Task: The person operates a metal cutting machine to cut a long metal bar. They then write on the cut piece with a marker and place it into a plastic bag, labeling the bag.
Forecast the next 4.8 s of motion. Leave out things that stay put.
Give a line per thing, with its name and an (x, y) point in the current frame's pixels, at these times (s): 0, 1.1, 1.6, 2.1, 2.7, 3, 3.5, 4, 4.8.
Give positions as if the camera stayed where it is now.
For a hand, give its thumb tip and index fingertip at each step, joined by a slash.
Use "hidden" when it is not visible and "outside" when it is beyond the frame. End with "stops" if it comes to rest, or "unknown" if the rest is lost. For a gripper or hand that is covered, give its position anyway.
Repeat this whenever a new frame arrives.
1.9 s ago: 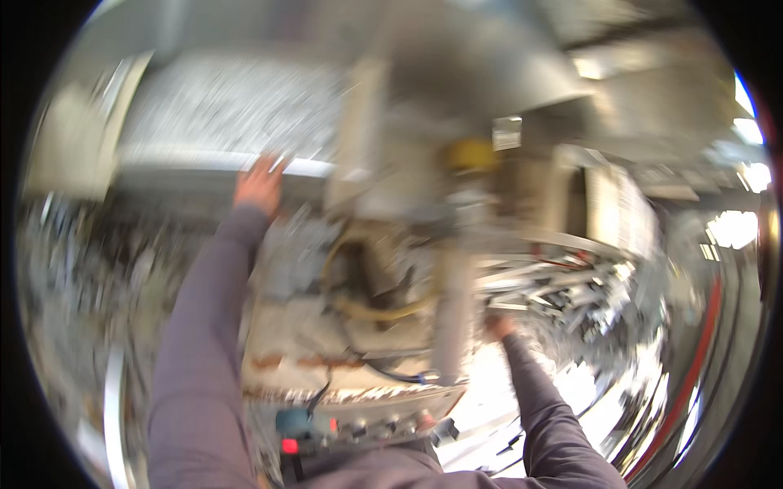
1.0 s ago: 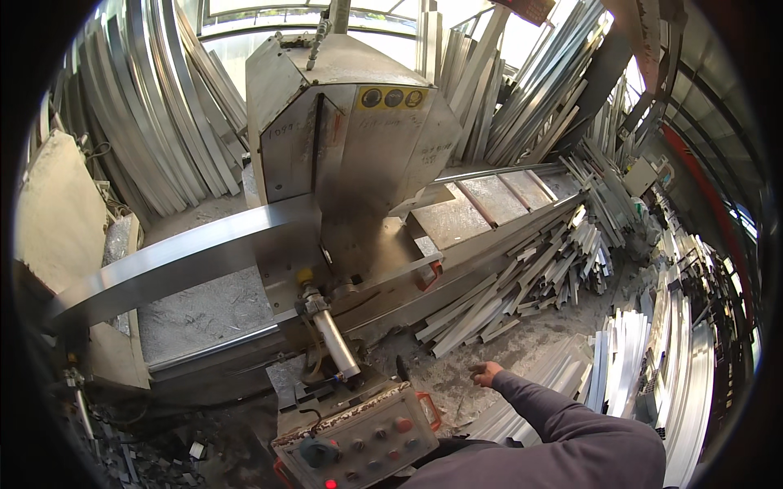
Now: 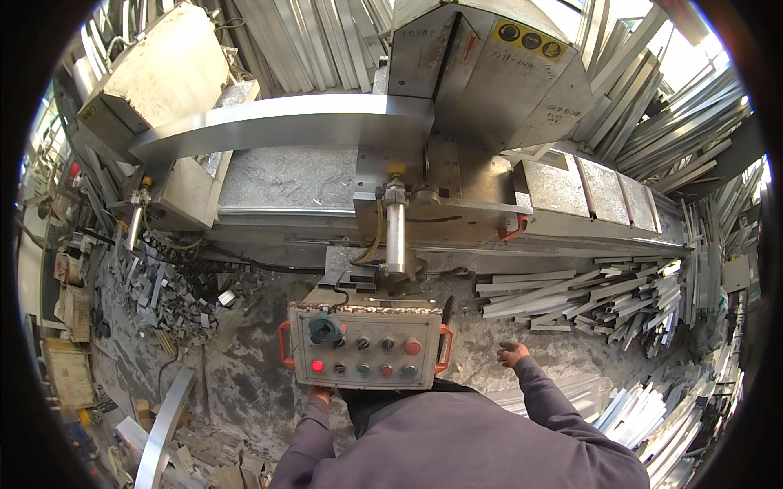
rectangular aluminum bar: (279, 122) (259, 117) (265, 121) (242, 124) (249, 119) (253, 119) (260, 123) (271, 115) (271, 115)
left hand: (328, 374)/(322, 371) (240, 144)/(241, 102) (241, 138)/(243, 101) (235, 131)/(245, 98) (247, 127)/(250, 98) (252, 125)/(256, 98) (238, 127)/(251, 100) (227, 367)/(225, 348) (219, 381)/(219, 367)
right hand: (500, 354)/(499, 344) (409, 419)/(412, 411) (339, 387)/(346, 372) (341, 385)/(348, 375) (359, 378)/(367, 375) (364, 372)/(376, 376) (328, 397)/(354, 396) (370, 404)/(391, 396) (397, 379)/(420, 364)

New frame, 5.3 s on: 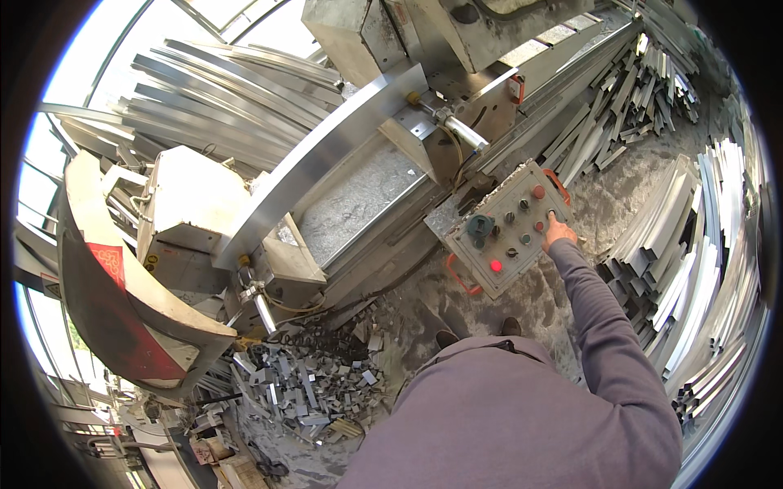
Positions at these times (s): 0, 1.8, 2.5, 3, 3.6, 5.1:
left hand: (420, 384)/(413, 375) (423, 377)/(422, 378) (422, 382)/(427, 381) (426, 380)/(427, 381) (427, 382)/(428, 384) (423, 387)/(429, 389)

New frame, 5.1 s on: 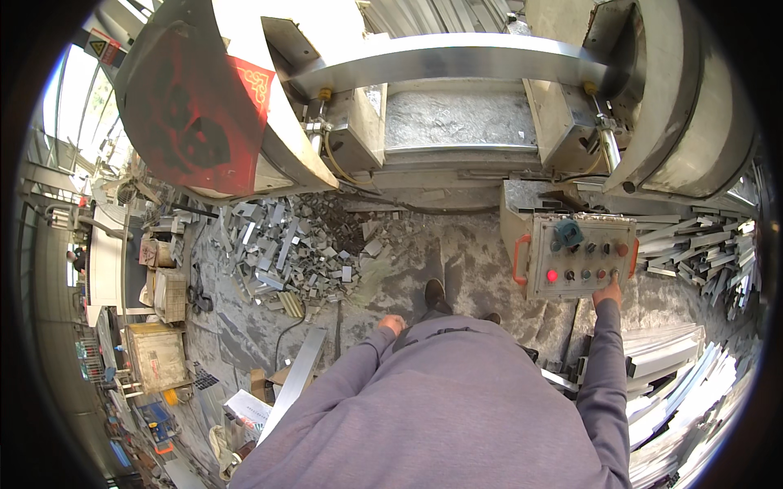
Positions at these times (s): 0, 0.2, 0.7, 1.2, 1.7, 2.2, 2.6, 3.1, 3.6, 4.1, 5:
left hand: (401, 323)/(405, 328) (400, 323)/(403, 329) (398, 329)/(402, 334) (401, 327)/(397, 332) (399, 333)/(402, 333) (405, 327)/(406, 328) (406, 325)/(407, 324) (402, 321)/(405, 322) (395, 325)/(397, 324) (398, 332)/(398, 331) (367, 308)/(369, 308)
right hand: (600, 290)/(618, 270) (600, 290)/(618, 270) (599, 287)/(619, 267) (598, 290)/(617, 270) (546, 342)/(559, 338) (541, 347)/(549, 337) (537, 341)/(543, 332) (538, 343)/(542, 337) (581, 294)/(603, 276) (581, 283)/(591, 280) (557, 232)/(561, 231)

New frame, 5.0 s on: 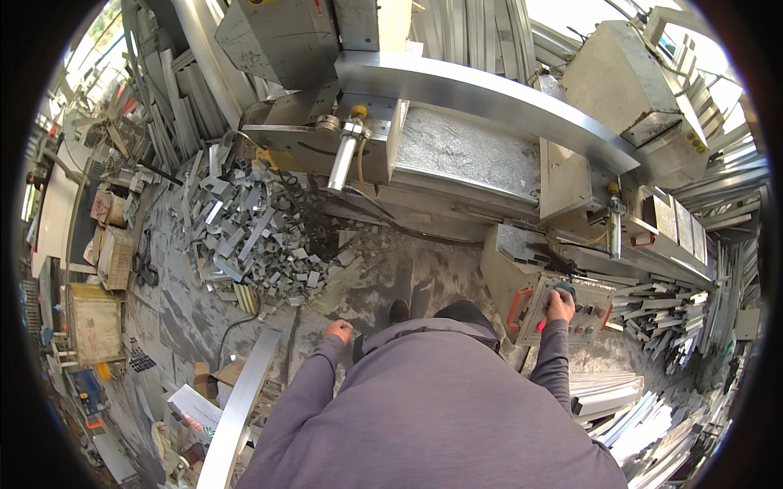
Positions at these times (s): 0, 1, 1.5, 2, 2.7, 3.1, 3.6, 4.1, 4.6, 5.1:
rectangular aluminum bar: (502, 100) (484, 97) (466, 105) (483, 80) (514, 95) (515, 145) (505, 134) (444, 136) stops
left hand: (349, 328)/(350, 328) (354, 321)/(358, 318) (316, 198)/(292, 168) (306, 115)/(297, 97) (287, 87)/(284, 78) (333, 146)/(345, 108) (362, 154)/(362, 110) (327, 243)/(299, 228) (374, 348)/(352, 342) (362, 450)/(349, 451)
right hand: (553, 290)/(555, 289) (486, 111)/(478, 98) (504, 120)/(494, 115) (521, 112)/(503, 110) (521, 112)/(497, 115) (515, 149)/(511, 159) (491, 161)/(500, 155) (453, 176)/(451, 166) (402, 222)/(387, 207) (358, 396)/(343, 394)

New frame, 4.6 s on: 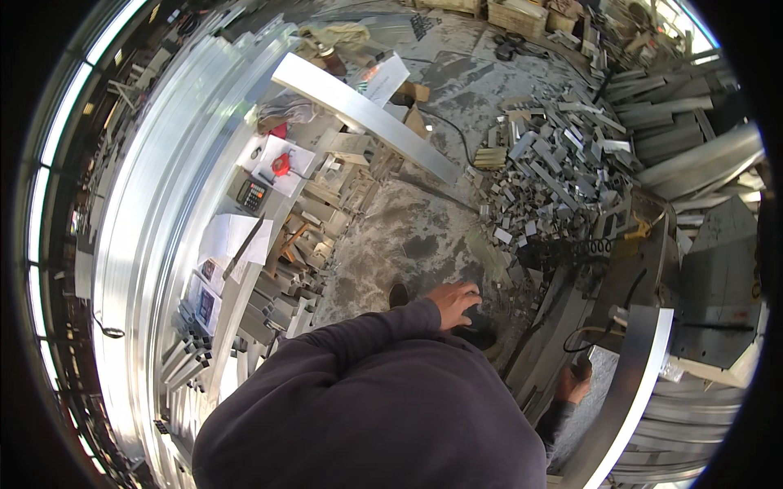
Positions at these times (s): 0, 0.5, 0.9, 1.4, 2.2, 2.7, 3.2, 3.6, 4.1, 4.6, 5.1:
black marker: (261, 180) (261, 180) (261, 180) (261, 180) (255, 179) (220, 214) (223, 205) (236, 222) (245, 229) (266, 165) (265, 168)
metal try square: (243, 248) (243, 248) (243, 248) (243, 248) (241, 248) (242, 250) (230, 279) (206, 293) (203, 282) stops
paper sheet with pavilion picture: (239, 242) (239, 242) (239, 242) (239, 242) (239, 242) (237, 238) (238, 233) (251, 252) (260, 253) (268, 253) (273, 276)
left hand: (468, 321)/(479, 300) (340, 263)/(340, 248) (303, 263)/(299, 254) (284, 267)/(278, 266) (234, 270)/(229, 262) (233, 266)/(235, 263) (231, 315)/(228, 313) (225, 301)/(221, 307) (226, 272)/(218, 269) (238, 255)/(236, 254) (229, 277)/(232, 278)
right hand: (568, 367)/(582, 354) (418, 290)/(422, 273) (354, 213)/(350, 205) (278, 177)/(272, 176) (265, 180)/(263, 174) (226, 224)/(232, 217) (230, 212)/(233, 210) (244, 217)/(240, 217) (252, 222)/(252, 224) (279, 171)/(270, 160) (277, 177)/(271, 165)

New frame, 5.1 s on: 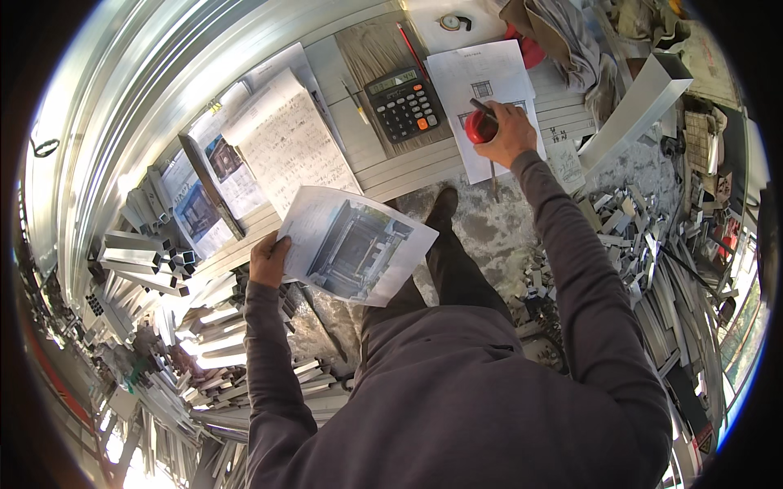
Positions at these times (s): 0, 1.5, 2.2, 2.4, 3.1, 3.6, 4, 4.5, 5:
black marker: (485, 110) (560, 159) (554, 154) (554, 153) (557, 155) stops
paper sheet with pavilion picture: (355, 247) (481, 112) (472, 106) (473, 106) (476, 58) (493, 69) (498, 72) stops
red tape measure: (481, 127) hidden (366, 163) stops
white sheets with line drawings: (485, 104) (485, 104) (485, 104) (485, 104) (489, 123) stops
left hand: (287, 241)/(287, 235) (455, 62)/(446, 51) (485, 178)/(481, 156) (485, 172)/(482, 158) (461, 63)/(450, 53) (480, 75)/(474, 70) (483, 80)/(477, 75) stops
right hand: (483, 139)/(489, 104) (541, 161)/(545, 152) (531, 159)/(534, 150) (531, 158)/(534, 147) (531, 157)/(532, 153) (532, 157)/(534, 156) stops

